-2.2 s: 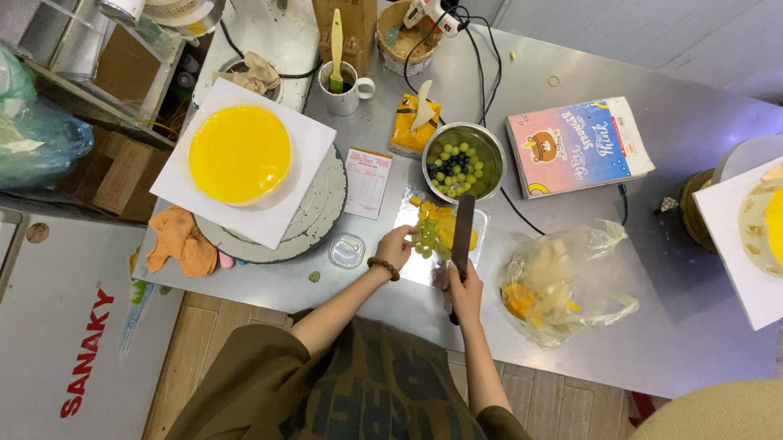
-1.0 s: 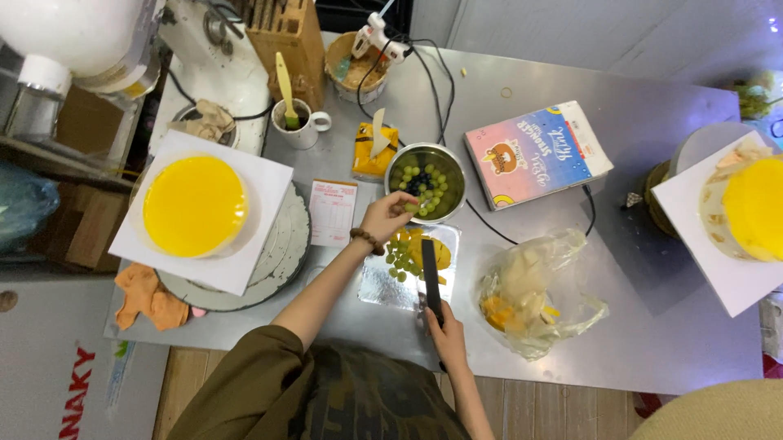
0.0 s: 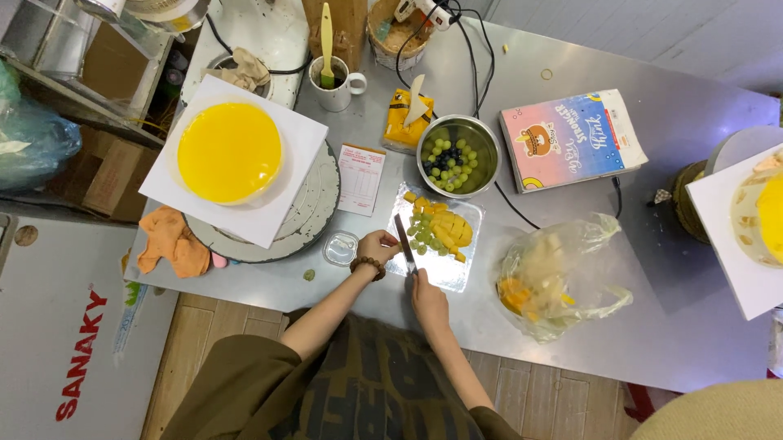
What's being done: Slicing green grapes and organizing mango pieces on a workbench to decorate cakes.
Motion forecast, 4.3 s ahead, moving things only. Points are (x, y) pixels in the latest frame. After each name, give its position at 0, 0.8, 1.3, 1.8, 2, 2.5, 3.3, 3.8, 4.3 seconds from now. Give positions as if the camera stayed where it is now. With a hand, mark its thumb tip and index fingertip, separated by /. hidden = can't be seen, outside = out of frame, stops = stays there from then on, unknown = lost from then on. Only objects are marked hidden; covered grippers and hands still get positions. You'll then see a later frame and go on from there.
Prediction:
black kitchen knife: (407, 253) (464, 253) (463, 265) (413, 269) (413, 269) (414, 263) (402, 246) (425, 235) (416, 259)
green grape: hidden hidden hidden (445, 159) (402, 218) (402, 251) stops
left hand: (399, 248)/(394, 244) (440, 172)/(443, 167) (456, 142)/(453, 140) (441, 162)/(448, 153) (397, 221)/(401, 210) (404, 257)/(402, 247) (399, 254)/(396, 251) (393, 248)/(387, 243) (400, 249)/(395, 244)
right hand: (414, 276)/(417, 284) (462, 280)/(466, 263) (464, 294)/(466, 278) (426, 294)/(427, 290) (418, 289)/(421, 284) (412, 285)/(414, 293) (405, 265)/(408, 268) (424, 259)/(427, 248) (420, 287)/(420, 283)

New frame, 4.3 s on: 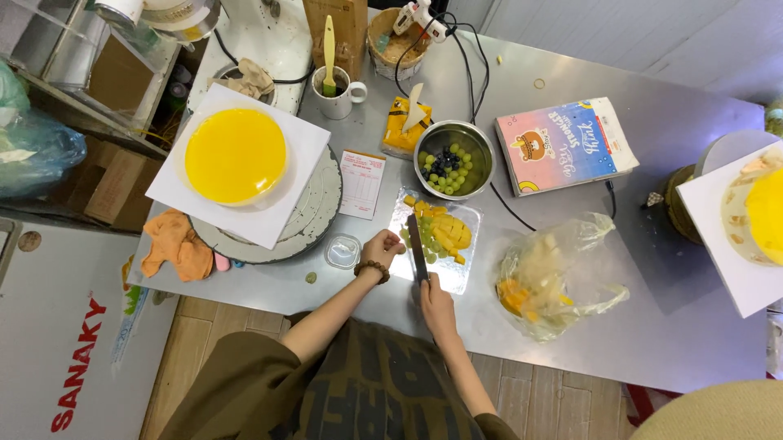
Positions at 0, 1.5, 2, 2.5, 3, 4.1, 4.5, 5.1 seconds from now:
black kitchen knife: (418, 255) (474, 252) (481, 264) (450, 258) (413, 246) (399, 236) (418, 232) (452, 246)
green grape: hidden hidden hidden (481, 149) (391, 226) (398, 242) hidden hidden
left hand: (402, 247)/(398, 242) (446, 164)/(453, 159) (473, 161)/(469, 165) (481, 157)/(481, 144) (393, 235)/(395, 219) (398, 244)/(398, 241) (399, 254)/(392, 233) (414, 243)/(414, 231)
right hand: (423, 283)/(422, 279) (470, 274)/(480, 256) (478, 288)/(485, 273) (453, 283)/(455, 271) (418, 268)/(419, 268) (403, 257)/(405, 259) (420, 256)/(424, 247) (450, 270)/(452, 260)

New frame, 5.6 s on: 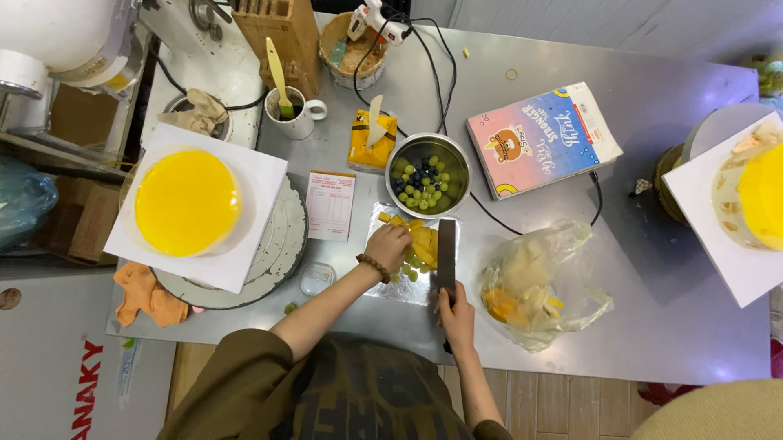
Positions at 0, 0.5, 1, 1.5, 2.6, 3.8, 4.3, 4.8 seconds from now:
black kitchen knife: (447, 266) (459, 269) (458, 265) (454, 260) (452, 265) (399, 280) (386, 283) (379, 284)
handful of green grapes: hidden hidden hidden hidden hidden (340, 232) (331, 274) (363, 263)
left hand: (407, 247)/(405, 246) (429, 199)/(427, 198) (431, 192)/(426, 186) (419, 184)/(423, 189) (419, 192)/(426, 193) (343, 224)/(358, 212) (338, 267)/(350, 253) (375, 270)/(375, 261)
right hand: (444, 292)/(443, 283) (453, 291)/(453, 284) (451, 287)/(452, 280) (449, 284)/(449, 279) (448, 289)/(448, 283) (401, 305)/(398, 303) (388, 308)/(390, 303) (384, 307)/(385, 310)

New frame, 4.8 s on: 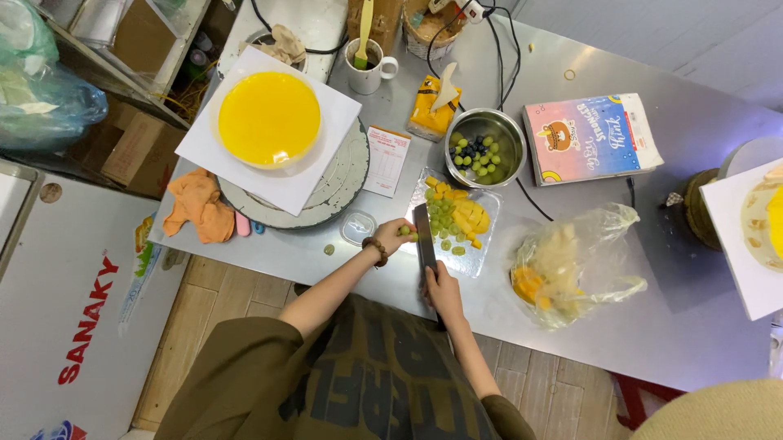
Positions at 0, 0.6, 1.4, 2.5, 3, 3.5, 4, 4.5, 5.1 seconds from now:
black kitchen knife: (426, 247) (422, 242) (414, 226) (419, 219) (418, 235) (418, 247) (409, 219) (432, 219) (424, 248)
left hand: (415, 238)/(417, 230) (410, 230)/(408, 225) (411, 229)/(407, 224) (405, 236)/(407, 218) (409, 235)/(407, 224) (411, 233)/(404, 232) (410, 233)/(403, 231) (418, 238)/(409, 223) (413, 228)/(406, 214)
right hand: (428, 269)/(426, 273) (426, 267)/(427, 272) (418, 250)/(420, 249) (420, 249)/(425, 224) (420, 263)/(420, 248) (425, 273)/(422, 266) (410, 239)/(414, 239) (431, 245)/(435, 231) (425, 272)/(427, 263)

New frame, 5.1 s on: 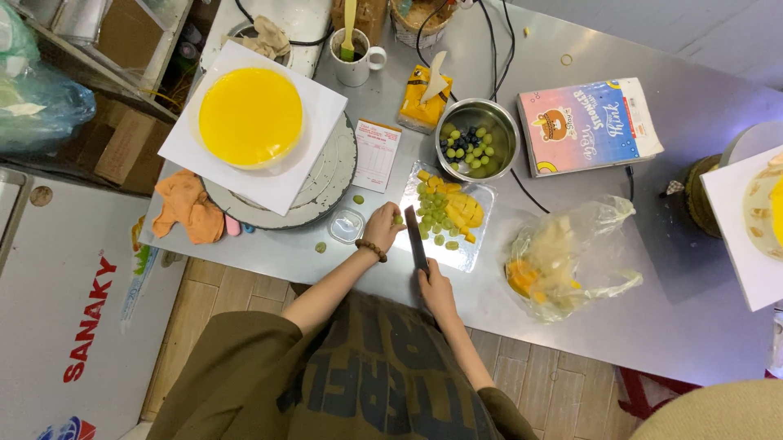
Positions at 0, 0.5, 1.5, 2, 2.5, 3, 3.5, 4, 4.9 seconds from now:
black kitchen knife: (417, 247) (420, 245) (420, 220) (426, 229) (416, 240) (412, 234) (428, 223) (495, 270) (498, 259)
left hand: (405, 227)/(398, 214) (410, 228)/(407, 220) (403, 235)/(400, 225) (398, 219)/(408, 205) (409, 232)/(405, 226) (407, 232)/(399, 231) (399, 243)/(405, 221) (411, 220)/(419, 199) (435, 214)/(439, 177)
right hand: (419, 271)/(421, 262) (422, 271)/(424, 266) (418, 243)/(423, 237) (425, 257)/(430, 244) (419, 266)/(420, 262) (417, 259)/(419, 256) (425, 249)/(432, 234) (483, 285)/(497, 277) (484, 284)/(510, 274)

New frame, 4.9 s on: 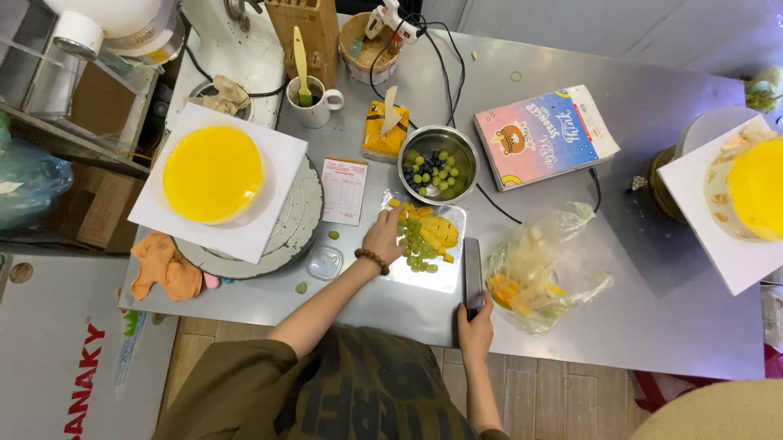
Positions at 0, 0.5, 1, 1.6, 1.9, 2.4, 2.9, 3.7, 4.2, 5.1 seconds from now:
black kitchen knife: (472, 281) (474, 279) (476, 277) (477, 277) (478, 278) (410, 268) (393, 277) (387, 248) (390, 257) (391, 270)
few green grapes: hidden hidden (439, 138) (442, 156) (443, 166) (386, 242) (380, 252) (374, 257) (359, 244) (381, 257)
left hand: (402, 245)/(401, 208) (444, 178)/(447, 174) (435, 143)/(446, 127) (435, 159)/(432, 163) (440, 174)/(442, 162) (386, 248)/(384, 237) (384, 259)/(378, 253) (378, 263)/(377, 254) (365, 250)/(362, 235) (385, 263)/(380, 257)
right hand: (461, 308)/(486, 294) (463, 307)/(489, 293) (465, 305)/(489, 292) (467, 305)/(490, 292) (467, 307)/(489, 293) (419, 299)/(413, 290) (404, 303)/(403, 299) (388, 276)/(394, 259) (401, 287)/(400, 278) (399, 294)/(402, 300)

